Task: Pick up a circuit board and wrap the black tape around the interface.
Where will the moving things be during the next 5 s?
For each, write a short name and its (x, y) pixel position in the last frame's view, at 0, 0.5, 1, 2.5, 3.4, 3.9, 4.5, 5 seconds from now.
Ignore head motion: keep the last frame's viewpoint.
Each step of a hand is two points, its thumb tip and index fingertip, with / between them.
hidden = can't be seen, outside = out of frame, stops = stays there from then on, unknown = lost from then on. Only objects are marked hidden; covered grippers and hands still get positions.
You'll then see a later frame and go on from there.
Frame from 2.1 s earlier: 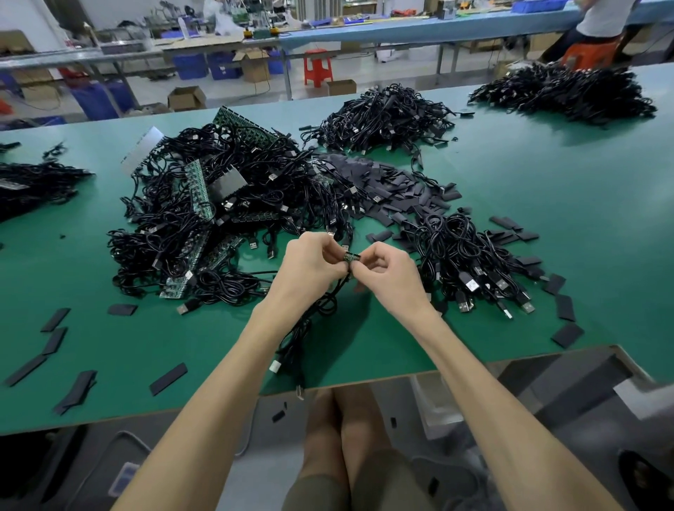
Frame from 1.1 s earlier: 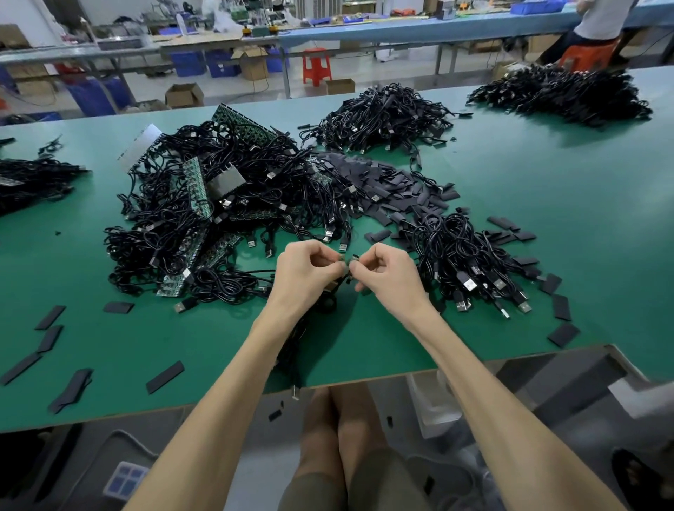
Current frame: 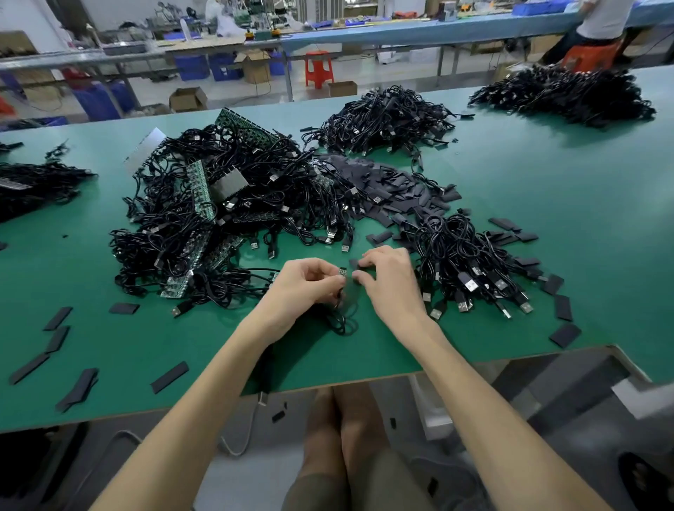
black USB cable with small circuit board: (337, 316) (335, 300) (337, 298) stops
black tape sleeve: (360, 267) (356, 259) (351, 262) (368, 258) (362, 266) (363, 262) (375, 257) (377, 251)
black USB cable with small circuit board: (263, 371) (250, 356) (237, 341) stops
left hand: (342, 280)/(339, 281) (329, 258)/(327, 260) (338, 260)/(342, 273) (343, 268)/(342, 258) (343, 277)/(347, 263) (343, 266)/(347, 256) (362, 277)/(360, 285) (355, 271)/(356, 281)
right hand: (358, 267)/(363, 257) (373, 252)/(364, 256) (358, 258)/(354, 256) (359, 261)/(360, 255) (354, 274)/(351, 268) (363, 260)/(360, 264) (369, 248)/(365, 257) (366, 247)/(364, 257)

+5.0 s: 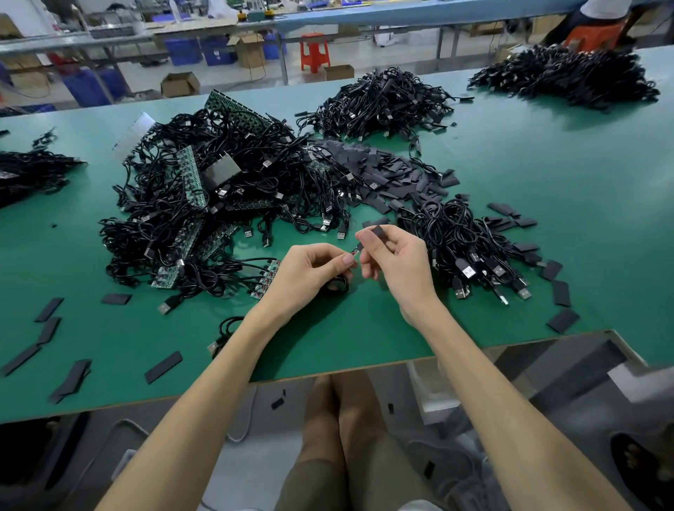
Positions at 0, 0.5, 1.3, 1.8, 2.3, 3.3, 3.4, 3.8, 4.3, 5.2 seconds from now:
black tape sleeve: (373, 236) (364, 240) (364, 243) (366, 243) (360, 249) (360, 252) (360, 252) (361, 250) (359, 251) (362, 257)
left hand: (351, 257)/(352, 268) (345, 254)/(350, 268) (340, 252)/(344, 270) (346, 254)/(350, 265) (343, 254)/(341, 263) (334, 249)/(335, 259) (335, 251)/(336, 259) (340, 253)/(343, 253) (339, 253)/(341, 254) (324, 259)/(338, 257)
right hand: (362, 233)/(360, 243) (349, 242)/(351, 251) (345, 247)/(348, 252) (352, 248)/(360, 246) (357, 243)/(359, 247) (353, 252)/(353, 255) (354, 250)/(354, 254) (355, 249)/(354, 255) (353, 247)/(353, 254) (338, 257)/(339, 258)

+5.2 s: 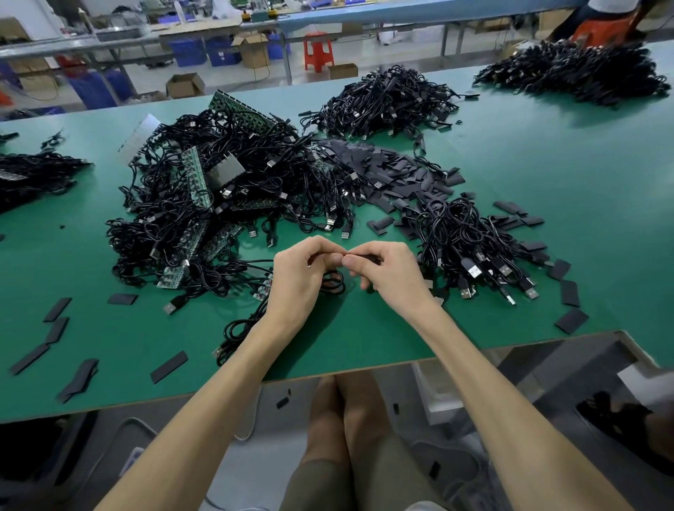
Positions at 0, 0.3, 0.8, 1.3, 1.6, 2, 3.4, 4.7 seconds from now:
left hand: (328, 258)/(342, 257) (340, 256)/(349, 252) (340, 258)/(344, 254) (336, 257)/(341, 254) (333, 258)/(342, 254) (329, 260)/(339, 257) (320, 259)/(338, 254) (325, 266)/(364, 232)

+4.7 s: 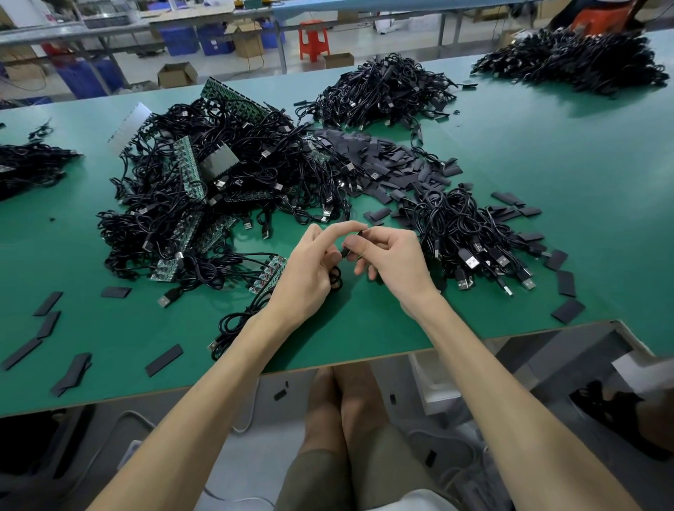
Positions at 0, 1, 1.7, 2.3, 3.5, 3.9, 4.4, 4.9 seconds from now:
left hand: (322, 257)/(361, 222) (325, 258)/(365, 225) (322, 259)/(363, 228) (325, 258)/(360, 222) (332, 257)/(344, 260) (333, 252)/(345, 256) (336, 251)/(343, 254) (330, 249)/(340, 250)

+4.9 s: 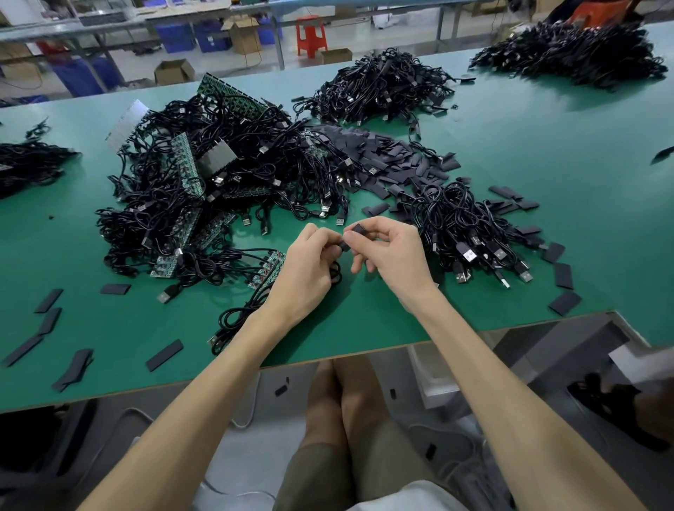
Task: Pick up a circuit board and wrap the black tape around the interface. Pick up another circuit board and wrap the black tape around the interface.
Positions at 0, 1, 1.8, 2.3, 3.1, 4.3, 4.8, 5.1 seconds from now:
black USB cable with small circuit board: (335, 271) (335, 271) (336, 176) (431, 202) hidden hidden hidden hidden
black tape sleeve: (353, 235) (353, 236) (321, 198) hidden hidden hidden hidden hidden
black USB cable with small circuit board: (233, 320) (233, 320) (233, 320) (233, 320) (233, 320) (332, 269) (343, 255) (388, 255)
green circuit board strip with cables: (266, 270) (266, 270) (266, 270) (266, 270) (284, 288) hidden hidden hidden
left hand: (329, 244)/(338, 245) (328, 245)/(340, 247) (337, 202)/(333, 211) (410, 175)/(415, 171) (300, 258)/(298, 250) (307, 255)/(318, 250) (301, 255)/(312, 251) (303, 254)/(311, 251)
right hand: (347, 237)/(349, 236) (345, 238)/(346, 239) (370, 221)/(365, 213) (361, 239)/(354, 239) (313, 297)/(314, 274) (393, 214)/(393, 216) (404, 208)/(413, 199) (400, 198)/(385, 209)

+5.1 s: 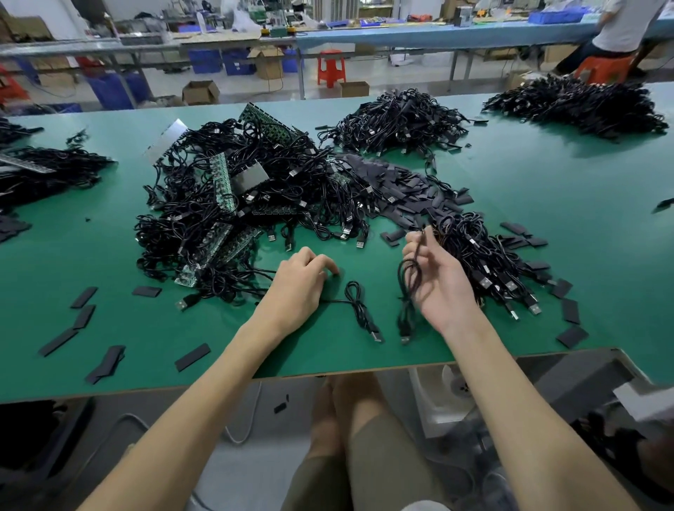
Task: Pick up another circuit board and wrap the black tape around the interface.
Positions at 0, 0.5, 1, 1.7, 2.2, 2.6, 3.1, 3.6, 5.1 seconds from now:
black USB cable with small circuit board: (409, 280) (358, 315) (364, 306) (361, 305) (361, 307) (361, 306) (361, 305) (355, 301) (354, 307)
black tape sleeve: hidden hidden (390, 257) (381, 252) (372, 248) (374, 242) (363, 254) (363, 256) (353, 264)
left hand: (324, 273)/(332, 271) (335, 260)/(337, 268) (351, 261)/(351, 268) (351, 260)/(352, 267) (352, 261)/(353, 268) (352, 260)/(353, 268) (350, 257)/(350, 263) (337, 253)/(341, 248) (340, 261)/(343, 265)
right hand: (421, 229)/(407, 238) (362, 265)/(367, 258) (371, 255)/(375, 235) (387, 251)/(389, 245) (366, 246)/(371, 242) (374, 235)/(378, 249) (358, 257)/(355, 242) (361, 258)/(354, 245) (348, 268)/(340, 249)

